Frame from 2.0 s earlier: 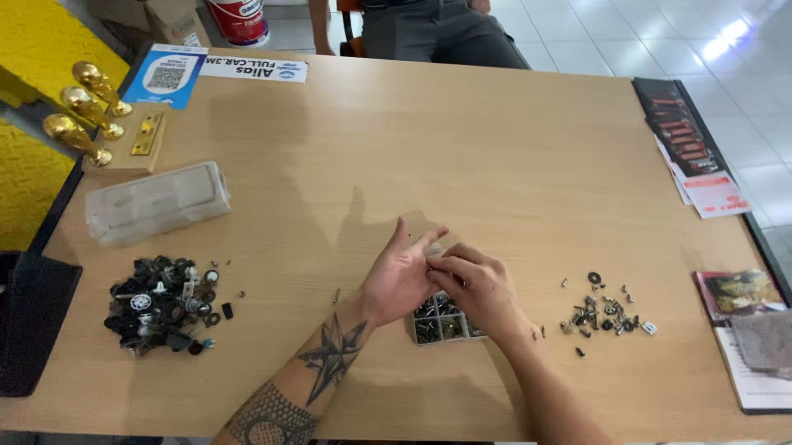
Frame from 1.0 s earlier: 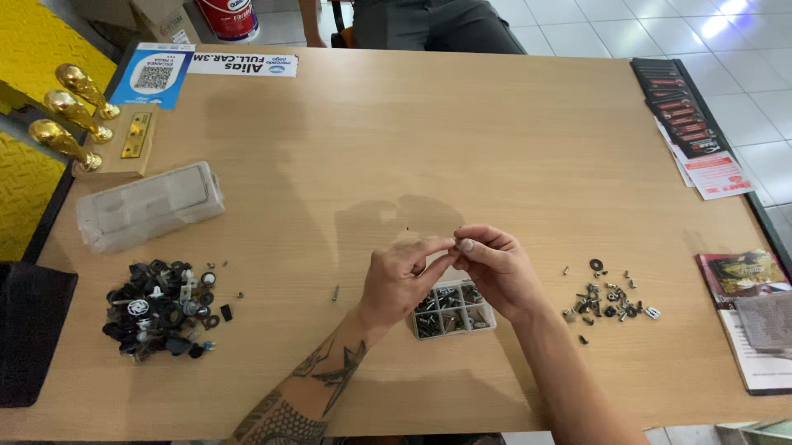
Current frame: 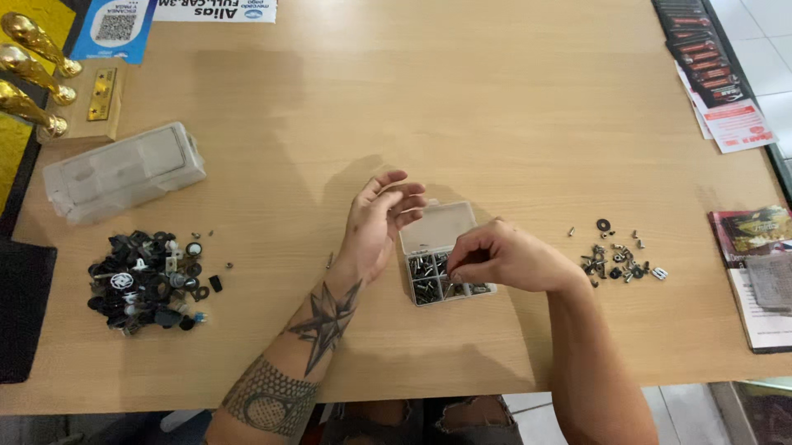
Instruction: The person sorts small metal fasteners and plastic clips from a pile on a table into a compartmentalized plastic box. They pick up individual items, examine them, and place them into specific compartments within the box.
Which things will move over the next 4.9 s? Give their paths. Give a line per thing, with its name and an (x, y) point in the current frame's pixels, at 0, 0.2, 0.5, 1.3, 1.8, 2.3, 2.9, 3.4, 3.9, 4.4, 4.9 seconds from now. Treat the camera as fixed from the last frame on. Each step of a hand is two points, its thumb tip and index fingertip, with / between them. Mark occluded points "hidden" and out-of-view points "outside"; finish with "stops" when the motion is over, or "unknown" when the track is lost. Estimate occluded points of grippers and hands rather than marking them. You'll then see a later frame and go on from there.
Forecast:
small dark screw: hidden hidden hidden hidden hidden hidden (454, 267) (457, 246) (440, 275) hidden hidden
left hand: (399, 192)/(402, 175) (407, 206)/(409, 174) (416, 210)/(420, 177) (405, 182)/(427, 186) (406, 189)/(418, 198) (404, 190)/(417, 198) (435, 208)/(442, 217) (457, 250)/(464, 242) (441, 280)/(445, 270) (419, 294)/(425, 283) (408, 180)/(449, 190)
right hand: (450, 277)/(446, 274) (455, 282)/(453, 276) (456, 277)/(455, 274) (452, 241)/(453, 233) (449, 291)/(459, 294) (445, 283)/(455, 291) (461, 270)/(463, 269) (462, 250)/(459, 246) (464, 247)/(463, 238) (458, 247)/(454, 239) (455, 230)/(451, 220)

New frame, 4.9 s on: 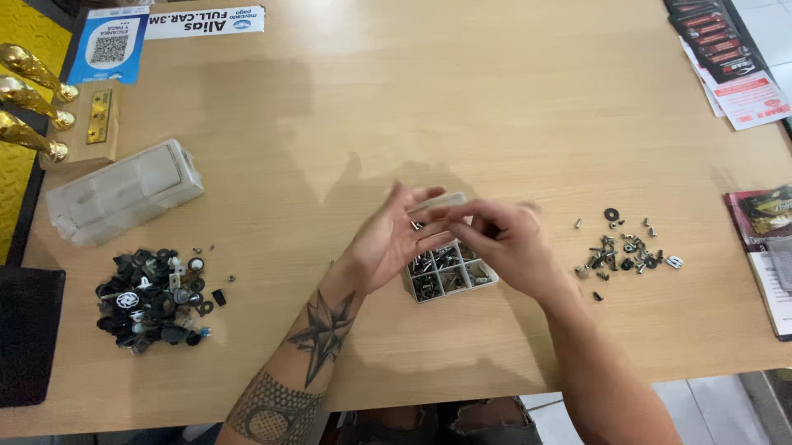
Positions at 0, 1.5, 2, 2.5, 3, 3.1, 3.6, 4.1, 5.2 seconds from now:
small silver screw: (417, 225) (445, 215) (445, 218) (444, 222) (441, 245) (438, 249) (435, 263) (425, 281) (420, 267)
left hand: (401, 182)/(445, 189) (437, 211)/(450, 203) (437, 210)/(445, 209) (439, 213)/(448, 214) (406, 207)/(412, 181) (407, 211)/(409, 178) (407, 200)/(406, 168) (406, 198)/(409, 168) (409, 207)/(412, 168)
right hand: (452, 230)/(447, 220) (446, 220)/(446, 220) (448, 220)/(448, 220) (442, 225)/(442, 217) (447, 248)/(442, 240) (445, 252)/(442, 246) (440, 265)/(437, 262) (433, 283)/(430, 279) (426, 274)/(424, 269)

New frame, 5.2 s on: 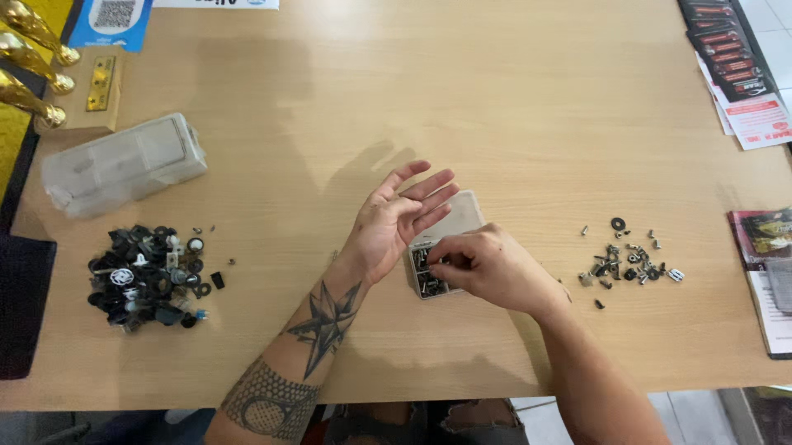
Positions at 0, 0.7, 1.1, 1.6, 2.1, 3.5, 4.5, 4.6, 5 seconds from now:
short dark screw: hidden hidden hidden hidden hidden (452, 227) (437, 278) (436, 275) hidden
left hand: (420, 203)/(426, 164) (382, 165)/(444, 170) (406, 175)/(451, 175) (412, 174)/(435, 172) (378, 170)/(447, 164) (449, 226)/(455, 222) (432, 281)/(427, 277) stops
right hand: (434, 272)/(432, 267) (441, 240)/(431, 236) (438, 249)/(446, 246) (442, 273)/(435, 265) (452, 224)/(443, 214) (481, 214)/(480, 205) (475, 221)/(474, 209) stops

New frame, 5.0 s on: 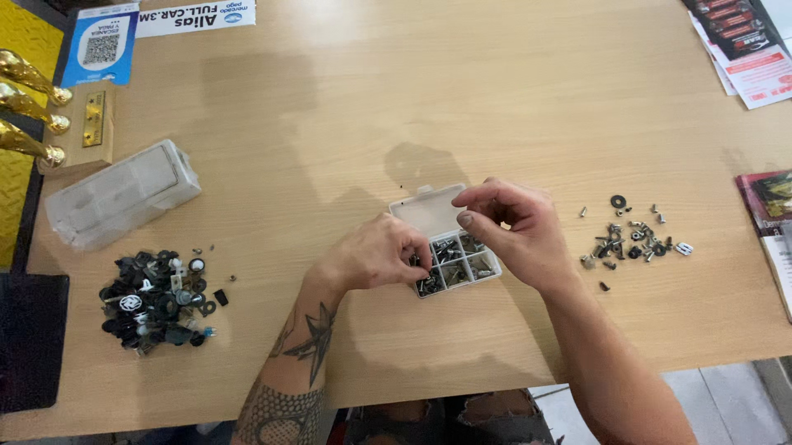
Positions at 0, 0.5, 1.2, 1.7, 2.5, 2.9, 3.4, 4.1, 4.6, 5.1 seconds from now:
left hand: (428, 276)/(424, 270) (427, 286)/(398, 265) (422, 261)/(388, 256) (413, 261)/(387, 254) (435, 211)/(401, 239) (454, 215)/(413, 237) (459, 223)/(418, 243) stops
right hand: (460, 217)/(458, 203) (461, 216)/(457, 204) (438, 282)/(440, 281) (434, 278)/(433, 277) (686, 248)/(682, 232) (682, 259)/(662, 228) (619, 247)/(610, 232) (620, 251)/(612, 239) (621, 234)/(622, 227) (616, 224)/(620, 216)

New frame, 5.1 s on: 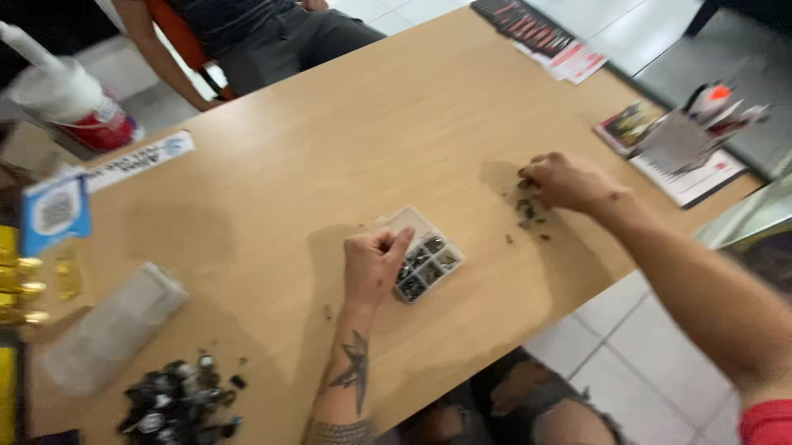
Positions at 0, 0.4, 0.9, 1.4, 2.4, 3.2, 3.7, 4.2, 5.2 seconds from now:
handful of metal screws: hidden (473, 188) (353, 237) (360, 233) (346, 238) (350, 235) (363, 230) hidden hidden
black screw: hidden hidden hidden hidden hidden hidden hidden (378, 221) (411, 200)
left hand: (408, 228)/(391, 260) (369, 214)/(390, 223) (334, 217)/(356, 213) (352, 220)/(361, 203) (342, 219)/(350, 210) (330, 213)/(354, 203) (294, 218)/(369, 193) (365, 221)/(376, 218) (408, 251)/(400, 248)
right hand: (528, 191)/(528, 184) (473, 187)/(470, 183) (358, 227)/(350, 228) (370, 210)/(364, 212) (411, 243)/(418, 239) (420, 238)/(424, 233) (373, 231)/(366, 224) (382, 222)/(378, 219) (415, 203)/(413, 196)

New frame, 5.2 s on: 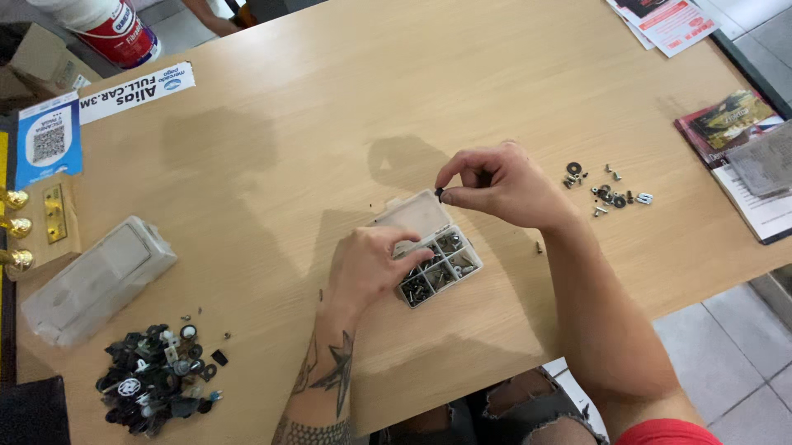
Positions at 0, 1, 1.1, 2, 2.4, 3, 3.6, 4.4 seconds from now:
handful of metal screws: hidden hidden hidden hidden hidden (358, 228) (384, 230) (391, 244)
black screw: (439, 194) (434, 193) (434, 195) (444, 212) (451, 215) (458, 245) hidden hidden
left hand: (426, 249)/(418, 241) (434, 266)/(441, 237) (435, 267)/(445, 241) (419, 228)/(429, 221) (344, 199)/(360, 197) (349, 199)/(368, 193) (309, 198)/(393, 182) (327, 192)/(413, 189)
right hand: (443, 197)/(442, 189) (437, 197)/(432, 188) (438, 198)/(432, 188) (446, 215)/(440, 209) (447, 218)/(445, 213) (464, 251)/(455, 243) (447, 229)/(440, 223) (398, 235)/(395, 232)

